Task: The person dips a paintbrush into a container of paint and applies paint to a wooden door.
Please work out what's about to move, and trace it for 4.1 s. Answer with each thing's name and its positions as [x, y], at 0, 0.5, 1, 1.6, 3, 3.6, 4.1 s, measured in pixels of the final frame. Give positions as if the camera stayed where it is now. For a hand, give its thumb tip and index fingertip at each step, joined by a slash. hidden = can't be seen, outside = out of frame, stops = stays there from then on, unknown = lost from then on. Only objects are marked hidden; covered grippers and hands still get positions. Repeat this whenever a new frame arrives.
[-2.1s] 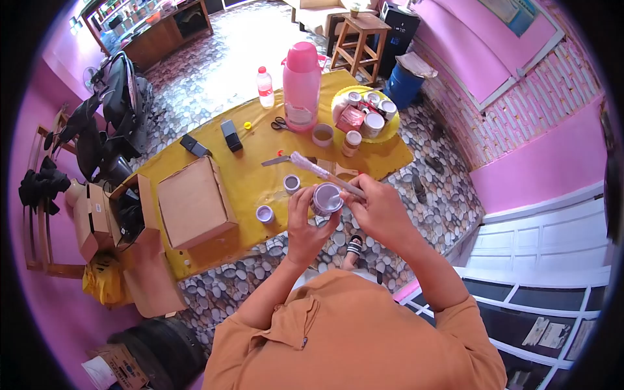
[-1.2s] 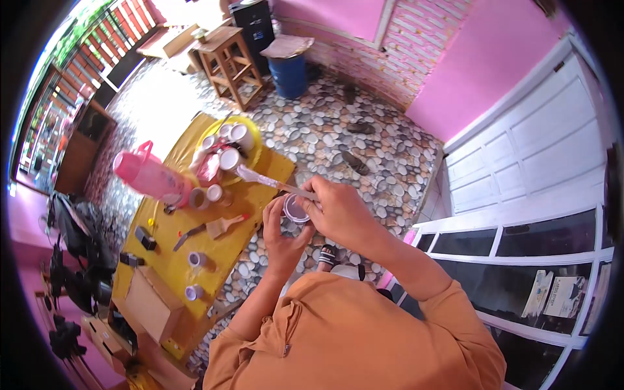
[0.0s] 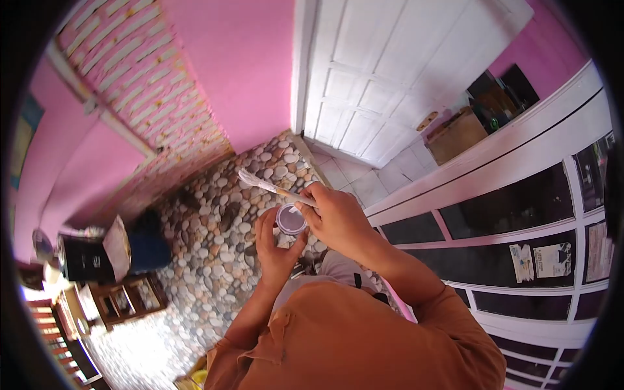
small paint cup with stirrer: [292, 219] [315, 134] [359, 101] [390, 82] [428, 108] [448, 133] [468, 131]
wooden-handled paintbrush: [276, 190] [318, 109] [367, 74] [398, 66] [455, 107] [490, 151] [494, 139]
left hand: [303, 232]/[281, 208] [321, 148]/[311, 123] [361, 113]/[358, 90] [389, 91]/[392, 74] [426, 113]/[431, 105] [445, 137]/[450, 131] [468, 136]/[469, 128]
right hand: [298, 206]/[308, 199] [333, 122]/[339, 122] [376, 86]/[381, 89] [401, 73]/[406, 78] [450, 107]/[450, 109] [487, 153]/[481, 153] [497, 144]/[494, 144]

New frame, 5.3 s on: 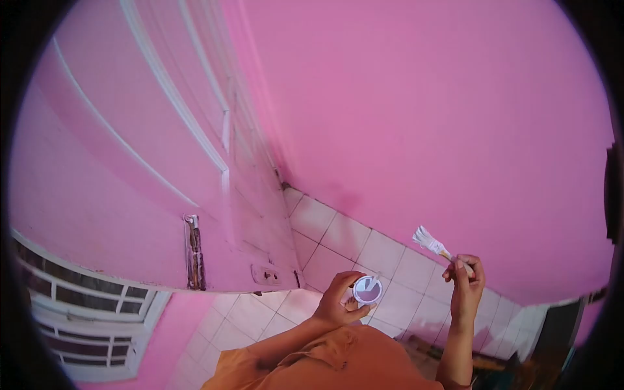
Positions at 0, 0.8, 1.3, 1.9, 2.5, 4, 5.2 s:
small paint cup with stirrer: [368, 291] [351, 257] [328, 285] [315, 286] [315, 276] [298, 230] [297, 229]
wooden-handled paintbrush: [443, 253] [357, 140] [321, 125] [277, 104] [247, 100] [303, 131] [291, 190]
left hand: [370, 306]/[364, 274] [368, 254]/[340, 253] [346, 275]/[316, 285] [330, 272]/[301, 288] [330, 261]/[303, 279] [316, 224]/[284, 238] [313, 225]/[281, 232]
right hand: [461, 260]/[459, 257] [375, 132]/[372, 134] [341, 114]/[338, 117] [288, 97]/[285, 98] [250, 94]/[251, 97] [306, 108]/[299, 108] [294, 185]/[286, 179]

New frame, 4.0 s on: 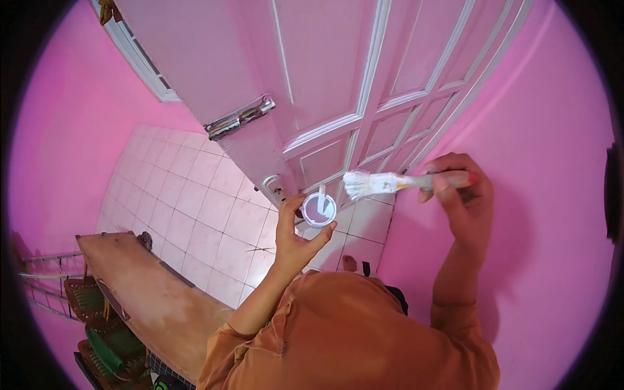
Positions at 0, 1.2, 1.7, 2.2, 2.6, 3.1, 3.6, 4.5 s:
small paint cup with stirrer: [319, 210] [322, 208] [323, 210] [320, 210] [318, 215] [310, 228] [315, 227] [301, 236]
wooden-handled paintbrush: [405, 182] [342, 191] [332, 199] [340, 192] [330, 211] [330, 225] [344, 218] [332, 234]
left hand: [331, 226]/[307, 198] [333, 224]/[313, 193] [332, 226]/[315, 194] [330, 225]/[310, 195] [327, 230]/[309, 200] [318, 243]/[303, 213] [326, 241]/[307, 215] [311, 249]/[294, 223]
right hand: [434, 176]/[432, 168] [349, 192]/[352, 182] [330, 203]/[334, 194] [347, 192]/[348, 186] [339, 217]/[337, 207] [340, 226]/[339, 219] [365, 209]/[363, 210] [362, 221]/[357, 234]

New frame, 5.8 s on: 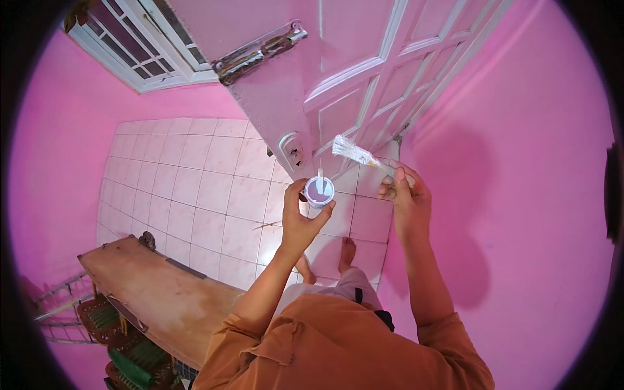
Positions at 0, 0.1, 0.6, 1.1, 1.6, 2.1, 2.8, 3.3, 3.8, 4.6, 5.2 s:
small paint cup with stirrer: [319, 191] [314, 197] [286, 221] [285, 228] [282, 235] [282, 238] [284, 237] stops
wooden-handled paintbrush: [371, 161] [368, 160] [333, 153] [332, 160] [330, 159] [339, 155] [343, 143] [347, 146] [354, 141] [376, 114] [384, 126]
left hand: [332, 206]/[311, 182] [327, 211]/[306, 187] [299, 232]/[277, 210] [300, 239]/[277, 218] [297, 246]/[276, 225] [295, 249]/[274, 227] [299, 247]/[276, 227] [301, 247]/[278, 226] unknown
right hand: [397, 171]/[388, 164] [385, 167]/[380, 159] [334, 161]/[333, 147] [332, 168]/[332, 156] [330, 168]/[331, 156] [340, 163]/[341, 153] [341, 151]/[342, 140] [347, 153]/[346, 143] [354, 150]/[353, 138] [381, 127]/[382, 113] [387, 129]/[389, 125]

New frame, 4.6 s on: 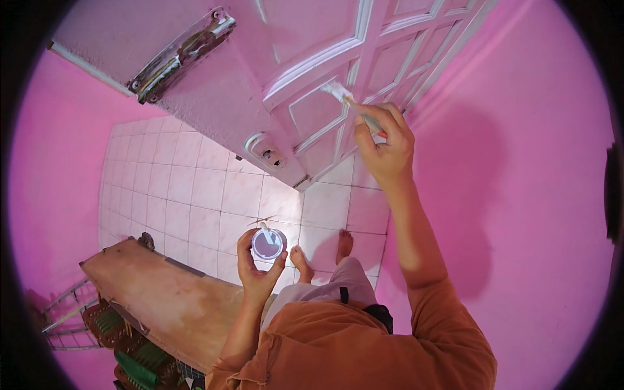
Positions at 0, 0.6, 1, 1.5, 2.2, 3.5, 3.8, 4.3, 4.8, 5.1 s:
small paint cup with stirrer: [267, 244] [264, 246] [267, 253] [266, 263] [264, 267] [263, 266] [261, 266] [261, 272] [260, 274] [258, 276]
wooden-handled paintbrush: [353, 105] [367, 118] [363, 89] [361, 91] [362, 116] [341, 132] [348, 141] [342, 149] [329, 154] [331, 149]
left hand: [285, 254]/[258, 233] [283, 255]/[252, 234] [290, 261]/[257, 242] [288, 268]/[255, 254] [287, 272]/[254, 260] [285, 270]/[252, 258] [282, 271]/[249, 260] [283, 276]/[248, 263] unknown
right hand: [359, 121]/[360, 104] [372, 122]/[374, 116] [369, 91]/[370, 89] [364, 96]/[365, 88] [364, 120]/[364, 110] [341, 140]/[338, 128] [350, 149]/[348, 137] [346, 156]/[343, 142] [334, 163]/[329, 148] [336, 164]/[333, 147]

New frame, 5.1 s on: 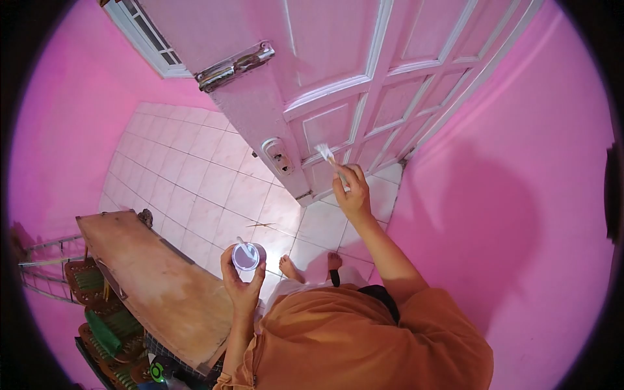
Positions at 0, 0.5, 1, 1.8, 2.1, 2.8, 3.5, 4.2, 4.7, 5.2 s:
small paint cup with stirrer: [246, 257] [244, 259] [247, 255] [253, 254] [254, 256] [254, 257] [249, 265] [241, 274] stops
wooden-handled paintbrush: [332, 164] [331, 169] [361, 148] [375, 131] [360, 147] [364, 137] [358, 143] [319, 167] stops
right hand: [334, 177]/[334, 163] [333, 181]/[333, 167] [363, 163]/[365, 149] [379, 143]/[381, 133] [364, 145]/[365, 145] [371, 135]/[372, 134] [362, 142]/[362, 143] [325, 169]/[322, 165] stops

